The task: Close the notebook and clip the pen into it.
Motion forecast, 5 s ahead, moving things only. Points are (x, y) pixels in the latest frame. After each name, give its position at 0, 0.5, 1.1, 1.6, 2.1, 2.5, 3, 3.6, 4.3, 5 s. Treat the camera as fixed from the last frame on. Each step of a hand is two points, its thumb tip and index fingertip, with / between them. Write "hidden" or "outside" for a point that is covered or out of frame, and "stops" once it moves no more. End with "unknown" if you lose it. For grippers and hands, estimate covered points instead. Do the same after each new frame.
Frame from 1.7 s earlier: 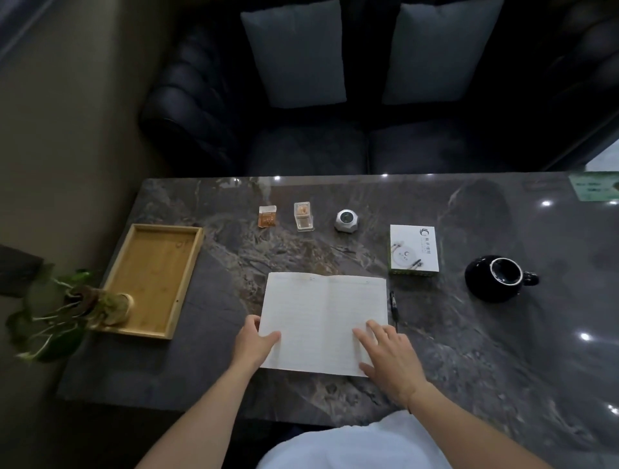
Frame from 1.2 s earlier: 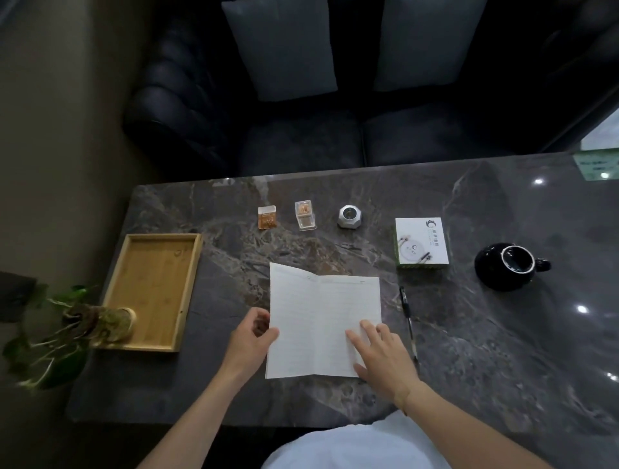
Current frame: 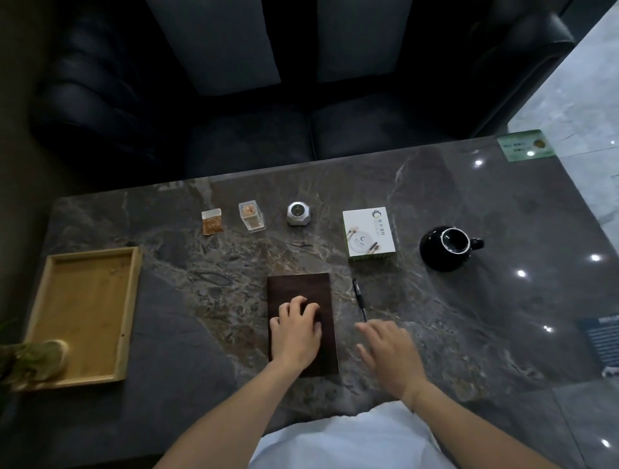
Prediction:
brown notebook: (303, 321) (303, 323) (300, 324) (290, 303) (295, 303) (292, 304) (275, 303) (275, 300) (283, 299) (269, 316)
black pen: (360, 301) (345, 303) (334, 295) (336, 297) (354, 290) (326, 291) (262, 299) (237, 301) (239, 304) (234, 259)
left hand: (320, 323)/(314, 306) (299, 321)/(263, 294) (293, 327)/(287, 302) (275, 317)/(266, 301) (277, 322)/(268, 306) (278, 321)/(269, 306) (279, 314)/(272, 297) (277, 314)/(276, 299) (274, 309)/(275, 294) (260, 320)/(259, 291)
right hand: (360, 347)/(358, 329) (347, 320)/(349, 306) (331, 316)/(328, 305) (331, 307)/(325, 295) (337, 308)/(339, 296) (314, 300)/(314, 291) (260, 310)/(264, 296) (240, 308)/(242, 299) (241, 310)/(254, 302) (287, 323)/(294, 298)

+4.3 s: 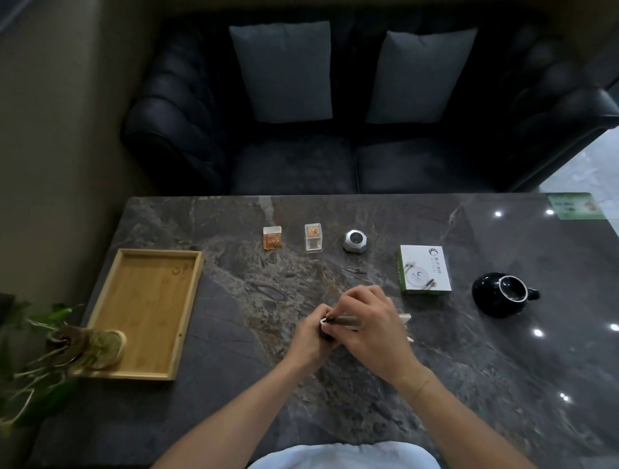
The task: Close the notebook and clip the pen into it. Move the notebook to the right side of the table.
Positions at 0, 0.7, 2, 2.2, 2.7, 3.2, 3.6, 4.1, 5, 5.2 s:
brown notebook: (348, 322) (339, 337) outside outside outside outside outside outside outside outside
black pen: (330, 320) (312, 277) outside outside outside outside outside outside outside outside
left hand: (337, 331)/(340, 316) (327, 339)/(328, 311) outside outside outside outside outside outside outside outside
right hand: (325, 327)/(339, 320) (357, 346)/(363, 323) outside outside outside outside outside outside outside outside

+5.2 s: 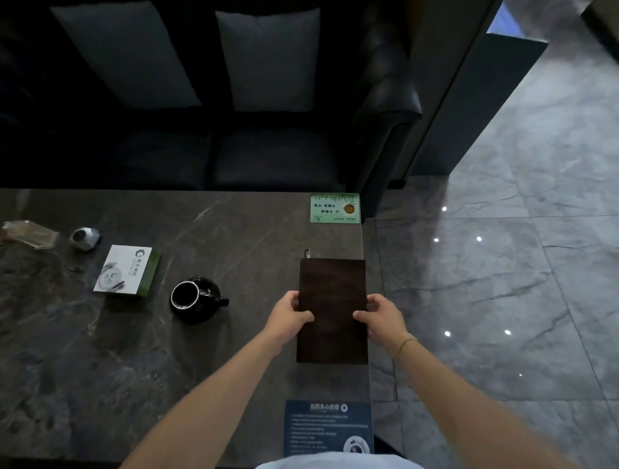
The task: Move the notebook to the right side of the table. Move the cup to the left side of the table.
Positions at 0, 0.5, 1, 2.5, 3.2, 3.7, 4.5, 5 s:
brown notebook: (333, 309) (332, 282) (332, 281) (338, 262) stops
black pen: (307, 253) (309, 236) (310, 235) (314, 219) stops
left hand: (312, 317)/(309, 300) (313, 288)/(305, 273) (313, 325)/(314, 288) (308, 340)/(304, 313) (237, 465)/(230, 432) outside/(153, 455) (122, 400)/(136, 372) (175, 340)/(181, 320)
right hand: (352, 313)/(357, 305) (352, 283)/(363, 272) (340, 328)/(347, 296) (343, 338)/(348, 322) (336, 429)/(332, 401) (268, 440)/(268, 412) (218, 407)/(230, 385) (228, 373)/(240, 345)

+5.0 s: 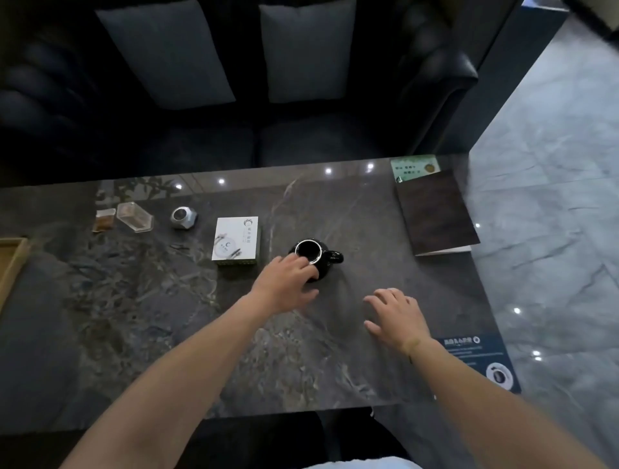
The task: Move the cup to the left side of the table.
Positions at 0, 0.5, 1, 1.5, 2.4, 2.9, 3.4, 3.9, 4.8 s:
black cup with white inside: (310, 258) (313, 265) (308, 262) (301, 262) (293, 250) (322, 258) (324, 266) (325, 267) (315, 266)
left hand: (318, 288)/(315, 273) (340, 264)/(339, 247) (339, 256)/(339, 252) (322, 245)/(319, 241) (284, 242)/(277, 233) (300, 269)/(291, 267) (301, 277)/(294, 274) (301, 278)/(295, 271) (289, 282)/(287, 277)
right hand: (362, 319)/(365, 295) (346, 304)/(362, 272) (347, 302)/(365, 272) (347, 302)/(365, 272) (347, 302)/(365, 271) (347, 303)/(364, 272) (347, 302)/(364, 273) (344, 301)/(362, 262) (327, 291)/(325, 247)

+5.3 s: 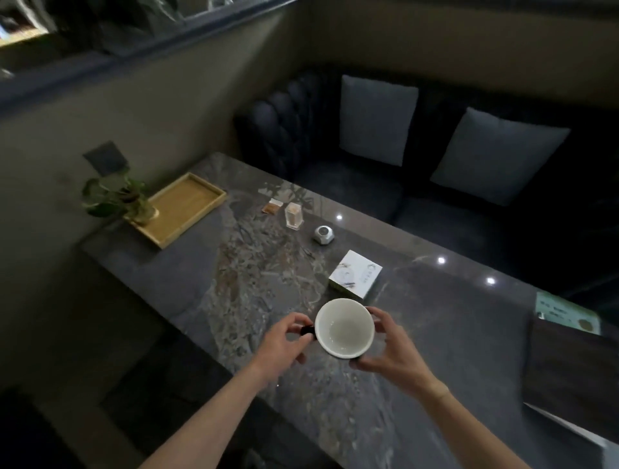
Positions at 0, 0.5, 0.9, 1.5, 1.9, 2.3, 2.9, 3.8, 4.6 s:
black cup with white inside: (344, 329) (199, 333) (95, 338) (42, 293) (75, 240) (120, 213) (153, 225) (127, 247) (128, 243)
left hand: (310, 336)/(310, 328) (167, 351)/(166, 340) (74, 361)/(72, 350) (27, 318)/(21, 309) (60, 261)/(55, 250) (104, 231)/(104, 221) (137, 231)/(139, 224) (118, 248)/(124, 241) (120, 244)/(125, 238)
right hand: (352, 368)/(360, 311) (213, 369)/(216, 309) (116, 372)/(117, 313) (72, 318)/(68, 270) (93, 264)/(101, 225) (126, 236)/(140, 202) (149, 247)/(179, 223) (111, 262)/(148, 250) (114, 258)/(147, 245)

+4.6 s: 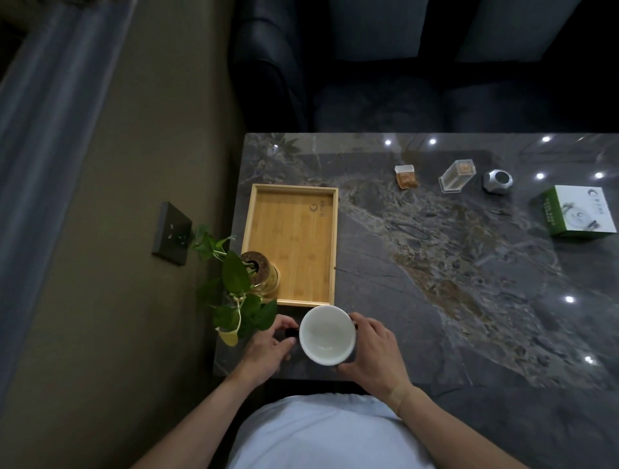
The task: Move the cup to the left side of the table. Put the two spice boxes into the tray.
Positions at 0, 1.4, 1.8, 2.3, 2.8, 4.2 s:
left hand: (293, 340)/(298, 329) (329, 399)/(321, 384) (411, 417)/(395, 390) (441, 356)/(420, 332) (413, 279)/(400, 263) (411, 181)/(402, 161)
right hand: (330, 366)/(343, 320) (422, 391)/(420, 369) (512, 422)/(510, 399) (569, 378)/(556, 355) (534, 290)/(523, 272) (463, 183)/(460, 162)

